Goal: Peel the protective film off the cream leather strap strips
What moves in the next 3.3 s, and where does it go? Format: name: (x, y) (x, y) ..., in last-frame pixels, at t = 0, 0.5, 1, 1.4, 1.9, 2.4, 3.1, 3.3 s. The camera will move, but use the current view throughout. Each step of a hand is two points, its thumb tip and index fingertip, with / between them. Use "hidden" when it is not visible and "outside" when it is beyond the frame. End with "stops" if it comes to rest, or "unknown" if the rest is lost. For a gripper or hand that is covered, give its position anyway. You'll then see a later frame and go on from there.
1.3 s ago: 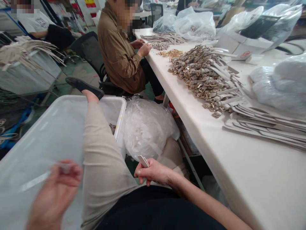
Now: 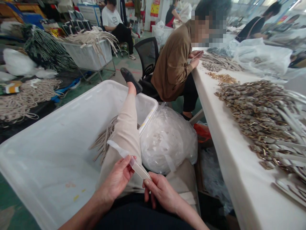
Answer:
cream leather strap: (142, 172) (140, 169) (134, 174) (128, 173) (128, 170) (134, 168) (139, 166) (142, 170)
translucent plastic film strip: (120, 149) (118, 152) (109, 160) (102, 158) (99, 157) (104, 153) (116, 154) (117, 154)
left hand: (132, 155)/(130, 158) (132, 160)/(131, 160) (119, 162)/(122, 163) (123, 169)/(128, 170) (118, 165)/(121, 168) (121, 161)/(122, 162) (130, 162)/(128, 163) (128, 160)/(122, 162)
right hand: (143, 179)/(144, 188) (141, 175)/(143, 184) (138, 176)/(139, 185) (131, 175)/(134, 179) (132, 173)/(130, 165) (138, 170)/(134, 161) (143, 170)/(137, 161) (149, 175)/(143, 165)

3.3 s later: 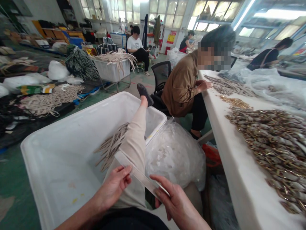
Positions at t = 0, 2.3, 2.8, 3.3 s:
cream leather strap: (146, 182) (169, 178) (178, 185) (175, 180)
translucent plastic film strip: (124, 161) (163, 185) (165, 189) (127, 185)
right hand: (153, 188)/(147, 177) (170, 169)/(175, 176) (200, 166)/(191, 170) (204, 167)/(196, 168)

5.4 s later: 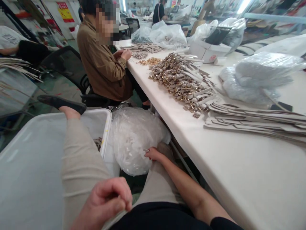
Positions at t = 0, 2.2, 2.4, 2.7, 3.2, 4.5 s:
cream leather strap: hidden hidden hidden (131, 172) (88, 192) (94, 193)
translucent plastic film strip: hidden hidden outside outside (58, 206) (62, 203)
right hand: (145, 154)/(147, 156) (143, 158)/(144, 160) (144, 163)/(145, 167) (130, 171)/(127, 168) (85, 199)/(86, 183) (98, 193)/(94, 181)

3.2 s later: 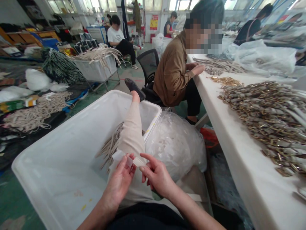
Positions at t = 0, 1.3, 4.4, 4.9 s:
cream leather strap: (141, 164) (143, 168) (137, 183) (160, 172)
translucent plastic film strip: (120, 157) (125, 158) (121, 167) (126, 143)
left hand: (127, 157)/(128, 155) (137, 163)/(137, 165) (107, 156)/(113, 153) (129, 151)/(131, 146)
right hand: (140, 167)/(138, 156) (147, 170)/(144, 158) (167, 193)/(159, 199) (164, 172)/(155, 164)

